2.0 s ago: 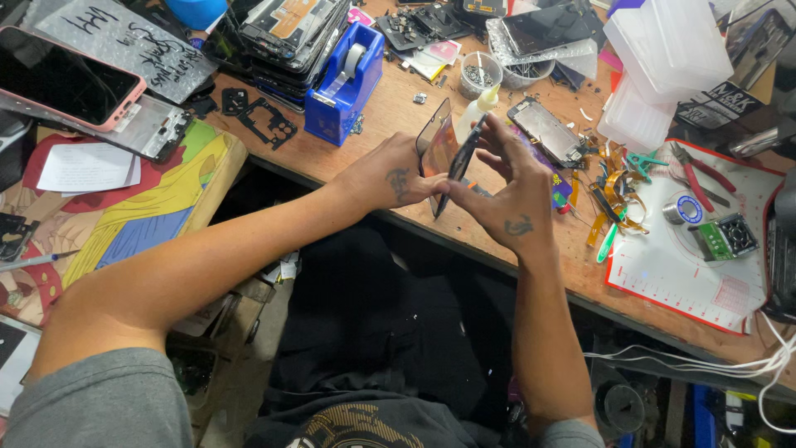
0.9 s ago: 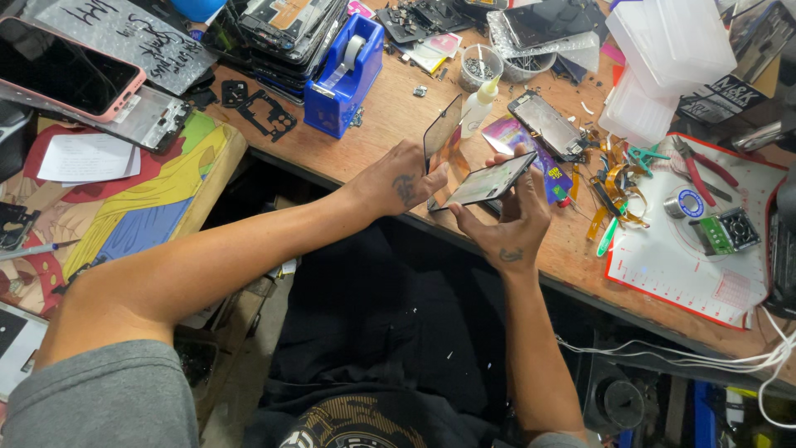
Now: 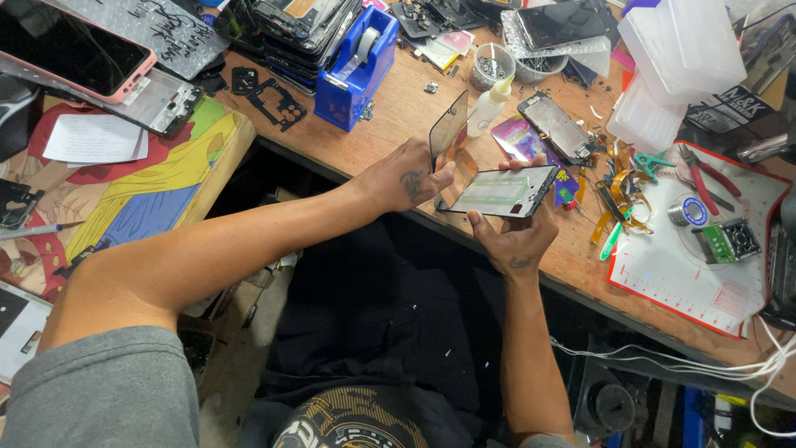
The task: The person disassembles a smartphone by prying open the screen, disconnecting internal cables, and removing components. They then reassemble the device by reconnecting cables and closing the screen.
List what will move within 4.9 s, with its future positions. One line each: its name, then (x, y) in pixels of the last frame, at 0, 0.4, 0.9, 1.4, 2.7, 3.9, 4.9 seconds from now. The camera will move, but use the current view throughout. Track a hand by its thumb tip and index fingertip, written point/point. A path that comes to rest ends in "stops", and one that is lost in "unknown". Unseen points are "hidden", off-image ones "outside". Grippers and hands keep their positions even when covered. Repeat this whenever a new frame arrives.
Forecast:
black phone midframe with silver face: (500, 192) (502, 200) (514, 202) (494, 166) (453, 154) (445, 153) (464, 154)
copper-backed phone screen panel: (450, 139) (444, 139) (443, 136) (471, 145) (426, 131) (415, 140) (438, 134)
orange and black utility knife: (505, 187) (505, 187) (505, 187) (505, 187) (505, 187) (505, 187) (518, 159)
left hand: (444, 181)/(441, 173) (442, 162)/(425, 169) (445, 152)/(442, 131) (474, 160)/(454, 162) (451, 160)/(444, 181) (445, 162)/(445, 181) (455, 154)/(406, 103)
right hand: (470, 212)/(533, 156) (470, 216)/(541, 168) (484, 216)/(554, 171) (476, 173)/(524, 123) (479, 194)/(481, 186) (482, 189)/(483, 180) (482, 182)/(500, 172)

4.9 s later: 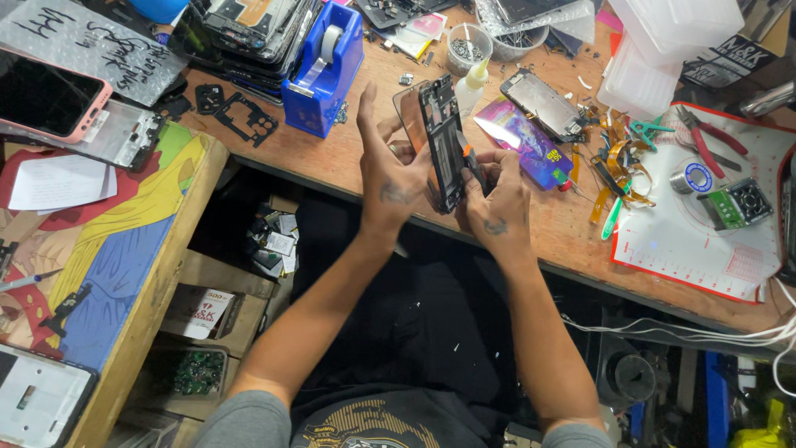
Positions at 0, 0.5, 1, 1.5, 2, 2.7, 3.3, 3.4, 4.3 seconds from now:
orange and black utility knife: (475, 171) (476, 172) (493, 194) (485, 204) stops
left hand: (432, 145)/(373, 95) (418, 133)/(437, 134) (427, 132)/(428, 136) (423, 135)/(424, 139) (422, 136)/(424, 142) (417, 133)/(419, 137) (416, 131)/(419, 135) (417, 136)/(420, 136) (421, 135)/(425, 134)
right hand: (466, 170)/(483, 157) (466, 177)/(484, 165) (504, 204)/(497, 187) (472, 208)/(477, 191) (469, 210)/(474, 195) (470, 207)/(477, 197) (464, 205)/(473, 196) (470, 206)/(471, 199) (467, 203)/(467, 196)

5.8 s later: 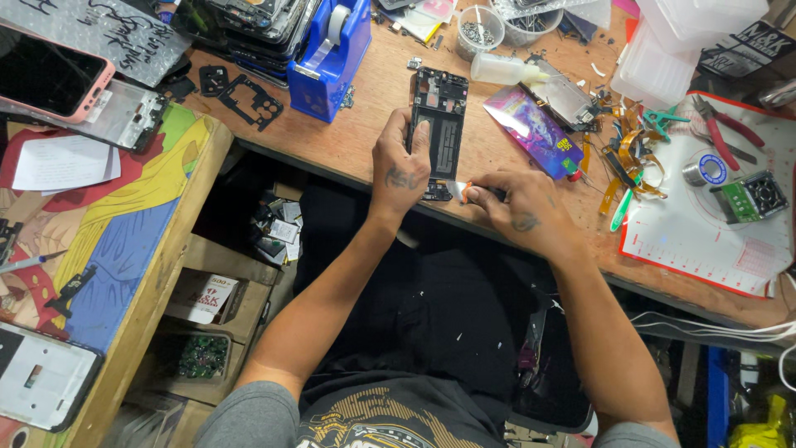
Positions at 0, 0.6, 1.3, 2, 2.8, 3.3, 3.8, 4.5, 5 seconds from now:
black phone midframe with silver face: (437, 134) (436, 133) (433, 130) (435, 133) (438, 135) (440, 135) (438, 131) (456, 124) (504, 153)
copper-backed phone screen panel: hidden hidden hidden hidden hidden hidden hidden (423, 100) (434, 113)
orange and black utility knife: (483, 193) (480, 188) (485, 197) (483, 194) (475, 186) (456, 178) (500, 172) (542, 180) (542, 180)
left hand: (425, 121)/(426, 119) (423, 118)/(427, 121) (419, 118)/(421, 123) (422, 120)/(424, 122) (427, 122)/(428, 124) (428, 125)/(430, 127) (423, 118)/(426, 119) (440, 147)/(440, 116) (430, 140)/(428, 111)
right hand: (472, 194)/(474, 186) (470, 190)/(473, 179) (475, 193)/(476, 186) (474, 195)/(472, 196) (464, 190)/(461, 180) (456, 184)/(452, 176) (503, 185)/(506, 164) (440, 179)/(491, 91) (442, 186)/(525, 119)

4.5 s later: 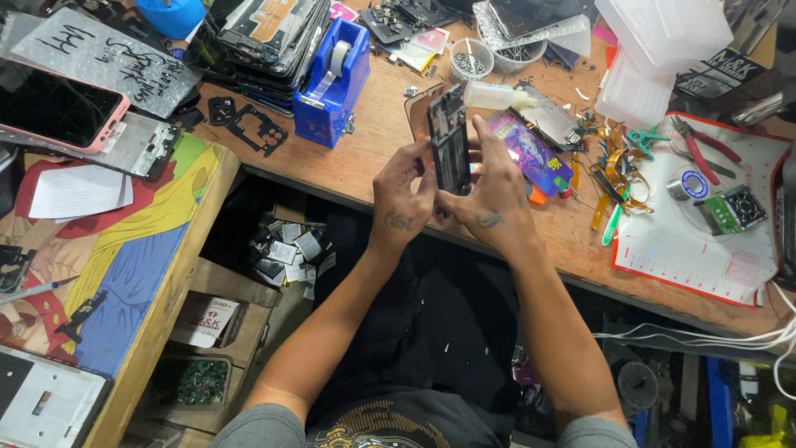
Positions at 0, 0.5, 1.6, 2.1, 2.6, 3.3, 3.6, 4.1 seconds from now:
black phone midframe with silver face: (450, 143) (495, 169) (473, 162) (456, 160) (487, 165) (454, 162) (487, 163) (460, 173)
copper-backed phone screen panel: (419, 122) (430, 134) (439, 130) (432, 116) (435, 135) (416, 117) (403, 135) (414, 152)
left hand: (436, 165)/(435, 137) (426, 158)/(424, 132) (437, 165)/(442, 145) (435, 165)/(440, 155) (435, 159)/(436, 147) (426, 153)/(427, 146) (400, 147)/(397, 129) (397, 156)/(368, 115)
right hand: (437, 194)/(481, 113) (438, 200)/(513, 137) (440, 201)/(499, 136) (442, 203)/(485, 140) (439, 199)/(517, 145) (464, 205)/(488, 147) (505, 179)/(515, 156) (491, 176)/(504, 155)

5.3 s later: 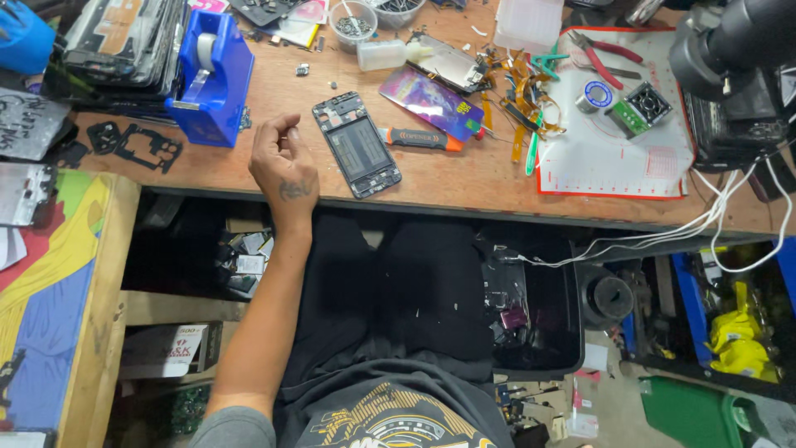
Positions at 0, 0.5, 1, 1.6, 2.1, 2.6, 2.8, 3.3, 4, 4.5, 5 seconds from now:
black phone midframe with silver face: (356, 144) (356, 144) (346, 151) (278, 108) (296, 135) (335, 164) (334, 165) (364, 183) (374, 189) (370, 183) (416, 155)
left hand: (293, 132)/(298, 120) (378, 214)/(363, 175) (363, 211)/(353, 182) (239, 124)/(236, 118) (237, 183)/(246, 179) (281, 206)/(289, 197) (281, 213)/(287, 205) (321, 234)/(318, 229) (346, 242)/(332, 236) (332, 234)/(327, 229) (364, 246)/(366, 237)
right hand: (559, 372)/(559, 377) (515, 334)/(519, 331) (423, 236)/(423, 222) (401, 232)/(402, 220) (375, 225)/(372, 206) (363, 211)/(352, 192) (382, 186)/(385, 188) (388, 158)/(393, 142) (393, 168)/(399, 162) (411, 170)/(427, 140) (456, 166)/(467, 153)

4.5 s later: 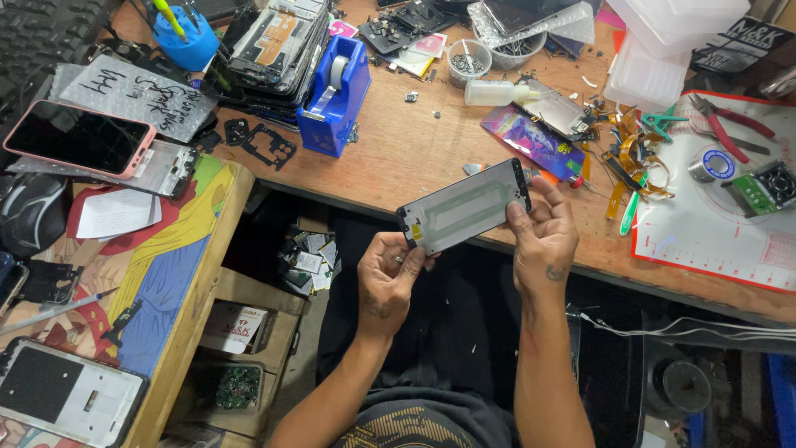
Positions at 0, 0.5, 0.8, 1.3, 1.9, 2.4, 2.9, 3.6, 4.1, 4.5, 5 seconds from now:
black phone midframe with silver face: (465, 208) (515, 189) (517, 200) (513, 189) (451, 207) (414, 184) (430, 164) (307, 157) (145, 296) (13, 421) (52, 376)
left hand: (425, 249)/(420, 242) (436, 264)/(440, 256) (385, 192)/(392, 180) (404, 231)/(398, 233) (423, 213)/(434, 206) (391, 195)/(389, 192) (365, 177)/(372, 171) (364, 203)/(367, 196) (359, 234)/(351, 202) (368, 233)/(365, 207) (324, 127)/(295, 107)
right hand: (512, 204)/(533, 179) (556, 210)/(570, 199) (557, 218)/(571, 206) (555, 205)/(567, 192) (483, 168)/(492, 144) (434, 213)/(438, 185) (448, 194)/(453, 170) (343, 187)/(345, 164) (210, 293)/(195, 263) (64, 399)/(37, 368) (330, 232)/(330, 212)

